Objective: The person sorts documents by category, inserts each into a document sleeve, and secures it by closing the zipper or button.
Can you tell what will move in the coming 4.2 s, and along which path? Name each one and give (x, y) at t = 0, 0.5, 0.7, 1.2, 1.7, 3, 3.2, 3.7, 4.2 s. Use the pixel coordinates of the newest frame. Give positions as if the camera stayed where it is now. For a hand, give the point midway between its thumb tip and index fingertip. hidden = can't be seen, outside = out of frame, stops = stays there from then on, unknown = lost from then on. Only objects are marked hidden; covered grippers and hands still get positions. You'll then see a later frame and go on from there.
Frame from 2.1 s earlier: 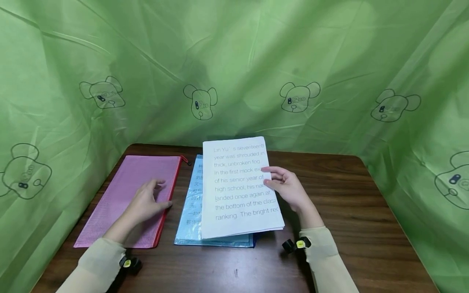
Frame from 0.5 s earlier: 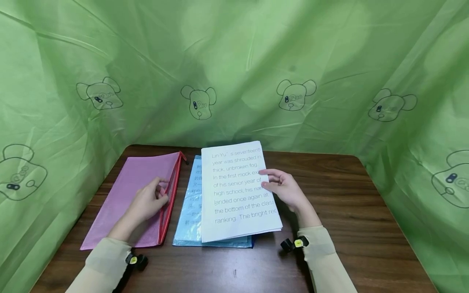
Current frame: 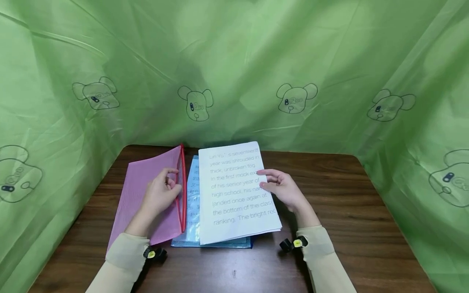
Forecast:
pink mesh zipper sleeve: (149, 199) (156, 199) (157, 200) (160, 198) (165, 196) stops
white sheets with English text: (235, 193) (234, 194) (234, 195) (234, 200) (233, 199) (220, 194) (219, 194) (212, 193) (204, 193)
left hand: (174, 180) (181, 184) (182, 184) (185, 184) (188, 186) stops
right hand: (258, 180) (256, 182) (256, 183) (255, 185) (254, 185) (244, 183) (243, 183) (238, 184) (228, 185)

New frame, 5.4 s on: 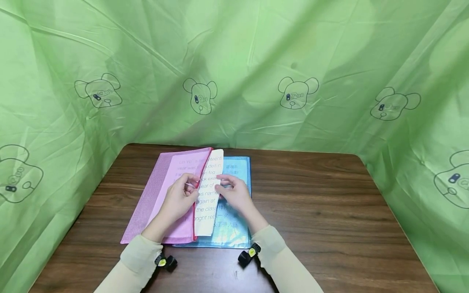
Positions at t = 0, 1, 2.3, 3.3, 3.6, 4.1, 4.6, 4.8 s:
pink mesh zipper sleeve: (171, 195) (173, 194) (171, 197) (175, 200) (175, 200) (175, 201) (173, 204) (172, 208)
white sheets with English text: (188, 193) (178, 192) (174, 196) (176, 200) (176, 200) (176, 201) (174, 204) (173, 208)
left hand: (195, 188) (196, 186) (192, 189) (194, 170) (198, 157) (206, 161) stops
right hand: (214, 182) (208, 183) (207, 184) (231, 168) (228, 163) (225, 160) (219, 163) (214, 162)

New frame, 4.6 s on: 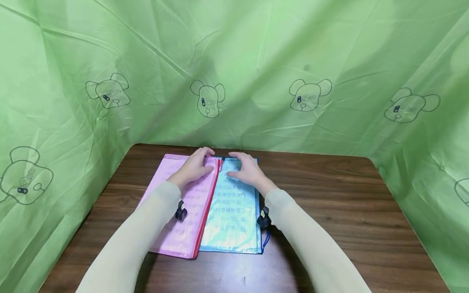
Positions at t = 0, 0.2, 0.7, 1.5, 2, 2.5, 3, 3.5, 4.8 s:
pink mesh zipper sleeve: (180, 203) (179, 208) (182, 205) (181, 206) (181, 207) (181, 204) (181, 196) (181, 196) (172, 197)
white sheets with English text: (182, 203) (181, 208) (183, 205) (183, 206) (183, 207) (182, 204) (182, 196) (183, 197) (173, 198)
left hand: (212, 160) (212, 158) (217, 157) (214, 157) (214, 157) (215, 156) (210, 147) (199, 141) (175, 135)
right hand: (227, 164) (221, 162) (219, 161) (223, 164) (220, 163) (221, 162) (216, 165) (212, 173) (215, 209)

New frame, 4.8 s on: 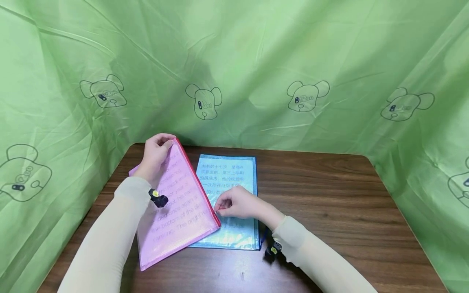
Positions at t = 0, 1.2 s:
pink mesh zipper sleeve: (170, 203) (161, 198)
right hand: (215, 214) (224, 219)

